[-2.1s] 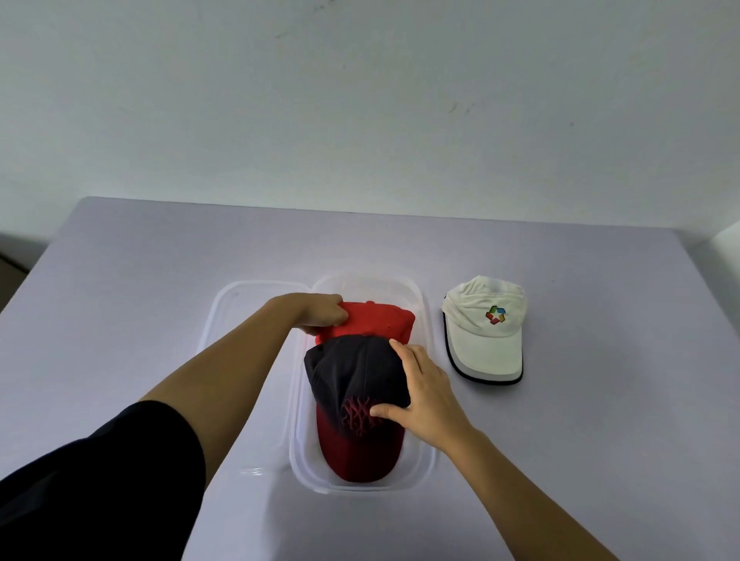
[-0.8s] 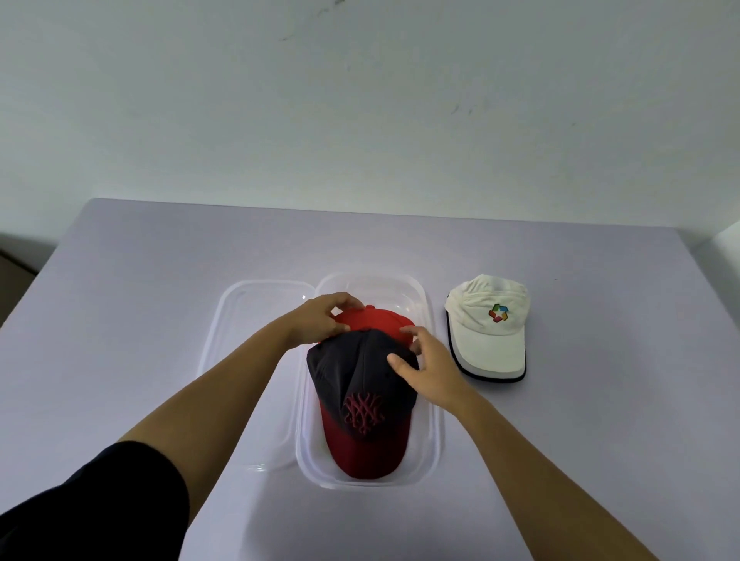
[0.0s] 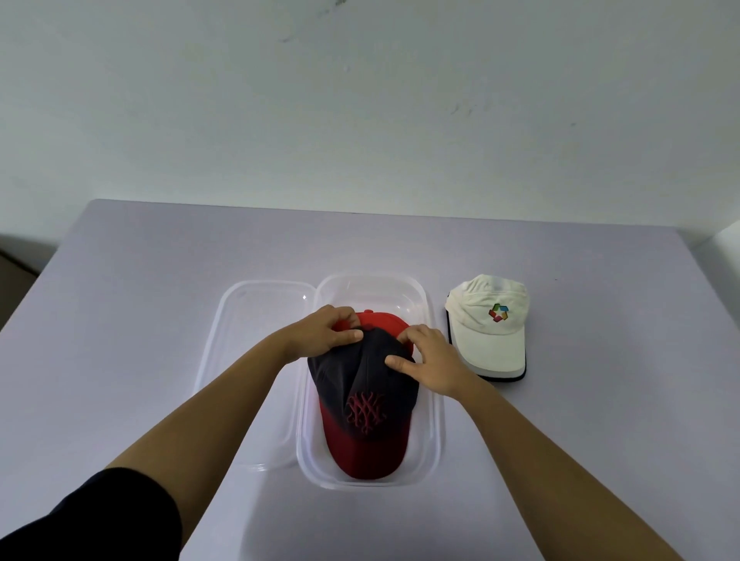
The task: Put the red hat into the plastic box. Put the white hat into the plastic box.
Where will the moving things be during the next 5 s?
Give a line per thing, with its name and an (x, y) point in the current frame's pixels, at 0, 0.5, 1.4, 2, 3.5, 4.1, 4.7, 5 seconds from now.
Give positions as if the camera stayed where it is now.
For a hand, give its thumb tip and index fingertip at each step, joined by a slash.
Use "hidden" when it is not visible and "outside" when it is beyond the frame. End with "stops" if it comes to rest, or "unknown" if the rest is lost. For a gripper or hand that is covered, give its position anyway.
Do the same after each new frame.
red cap: (377, 322) (375, 322) (347, 325) stops
white cap with colorful logo: (488, 326) (488, 326) (488, 326) (488, 326) (533, 348) (479, 398) (453, 423) (457, 402)
left hand: (364, 333)/(352, 338) (367, 332)/(359, 334) (388, 410)/(363, 345) (436, 367)/(407, 307) (538, 288)/(536, 302) (486, 368)/(482, 339) (433, 375)/(430, 354) (409, 343)/(428, 352)
right hand: (385, 358)/(394, 346) (399, 342)/(401, 349) (403, 338)/(396, 322) (469, 338)/(479, 311) (570, 337)/(541, 338) (536, 372)/(486, 358) (512, 426)/(459, 379) (511, 385)/(456, 361)

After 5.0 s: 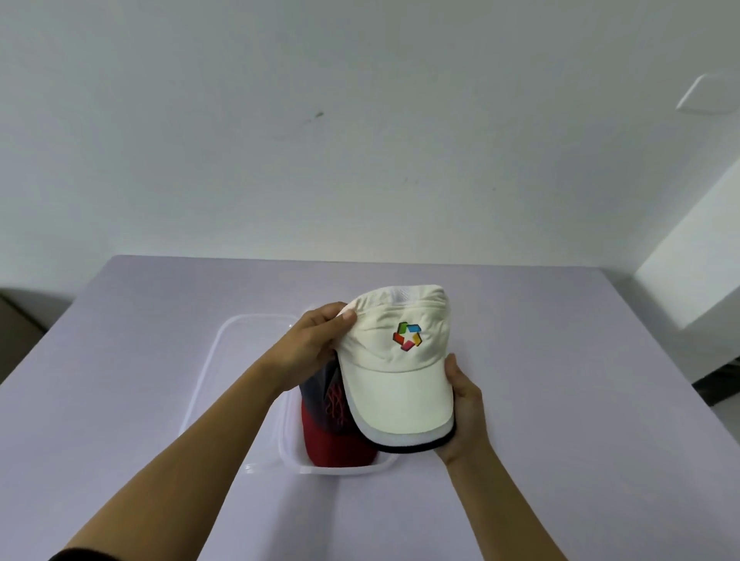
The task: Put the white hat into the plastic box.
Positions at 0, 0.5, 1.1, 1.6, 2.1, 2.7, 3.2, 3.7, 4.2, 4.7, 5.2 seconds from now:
white cap with colorful logo: (399, 365) (394, 366) (384, 373) (364, 377) (349, 380) (363, 352) (366, 309) (345, 270) (332, 264) (336, 273) (347, 307)
left hand: (359, 314)/(374, 325) (357, 318)/(352, 336) (341, 308)/(339, 321) (362, 301)/(359, 314) (378, 289)/(356, 303) (333, 244)/(327, 258) (334, 313)/(346, 313) (317, 259)/(330, 273) (302, 253)/(318, 261) (307, 260)/(313, 268) (323, 294)/(341, 299)
right hand: (436, 350)/(401, 343) (433, 349)/(405, 344) (421, 354)/(397, 353) (395, 353)/(384, 359) (379, 358)/(366, 364) (396, 343)/(374, 336) (399, 307)/(378, 300) (376, 267)/(371, 276) (341, 333)/(360, 321) (337, 369)/(348, 324) (340, 372)/(349, 326)

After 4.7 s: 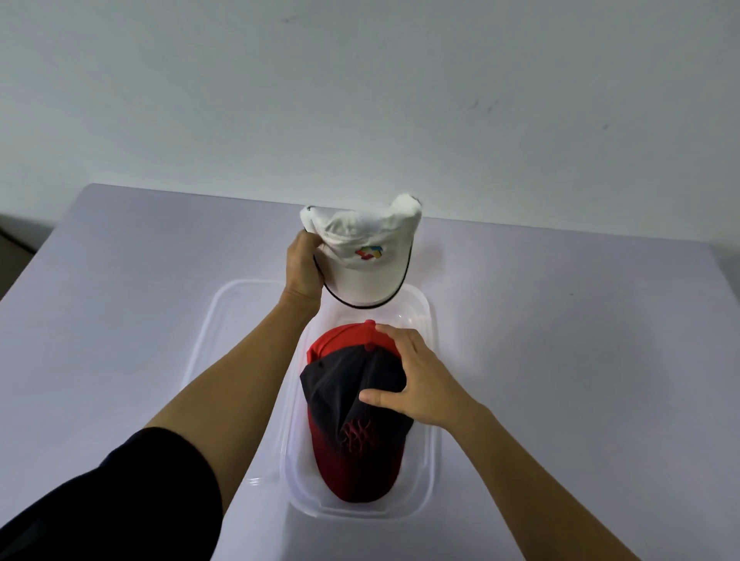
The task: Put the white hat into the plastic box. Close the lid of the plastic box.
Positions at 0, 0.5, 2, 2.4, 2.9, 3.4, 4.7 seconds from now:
white cap with colorful logo: (364, 251) (375, 293) (380, 311) (373, 310) (372, 312) (368, 306) (368, 306)
clear plastic lid: (237, 330) (237, 330) (237, 330) (237, 330) (237, 330) (237, 330) (243, 380)
left hand: (323, 234)/(331, 242) (344, 276)/(368, 280) (342, 315)/(343, 304) (346, 297)/(336, 310) (332, 298)/(333, 294) (338, 328)/(340, 317) (193, 407)/(164, 412)
right hand: (358, 394)/(376, 324) (363, 405)/(378, 333) (370, 390)/(379, 331) (406, 318)/(406, 303) (404, 313)/(407, 301) (398, 341)/(407, 341) (422, 449)/(435, 424)

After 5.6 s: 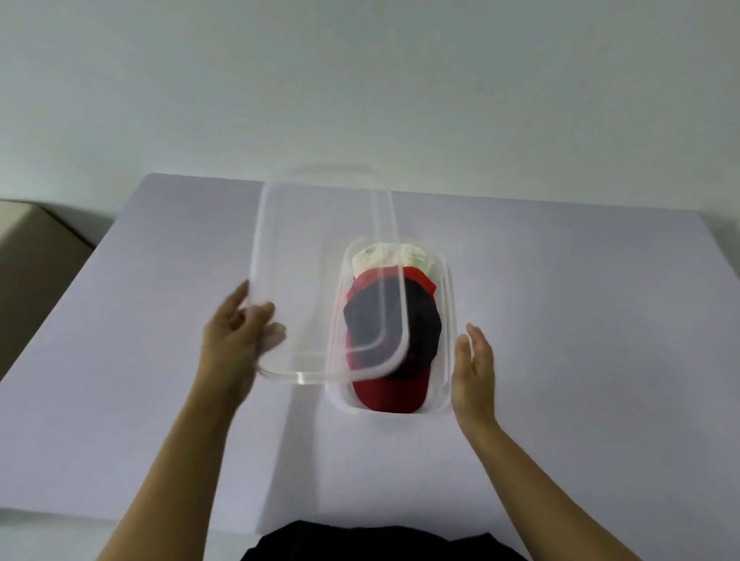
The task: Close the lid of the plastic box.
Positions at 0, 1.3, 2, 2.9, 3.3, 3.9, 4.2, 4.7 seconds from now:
red cap: (391, 274) (391, 274) (391, 274) (445, 261) (491, 279) (484, 230) (476, 213) (476, 202)
white cap with colorful logo: (392, 257) (392, 257) (392, 257) (464, 244) (517, 278) (505, 232) (494, 219) (494, 209)
dark cap with maroon brim: (392, 341) (392, 341) (392, 341) (405, 327) (425, 312) (429, 236) (425, 214) (427, 202)
clear plastic lid: (327, 275) (406, 303) (388, 295) (430, 288) (483, 274) (486, 168) (476, 145) (473, 139)
clear plastic box: (392, 329) (392, 329) (392, 329) (413, 314) (446, 310) (449, 234) (443, 212) (444, 203)
left hand: (266, 307)/(249, 283) (352, 325)/(338, 301) (350, 326)/(340, 301) (369, 281)/(364, 265) (406, 241)/(393, 228) (384, 234)/(367, 232) (380, 211)/(369, 210) (388, 187)/(360, 178)
right hand: (461, 336)/(467, 321) (435, 330)/(455, 311) (433, 334)/(454, 314) (523, 271)/(516, 278) (540, 284)/(530, 289) (515, 238)/(518, 247) (501, 223)/(509, 231) (501, 209)/(522, 211)

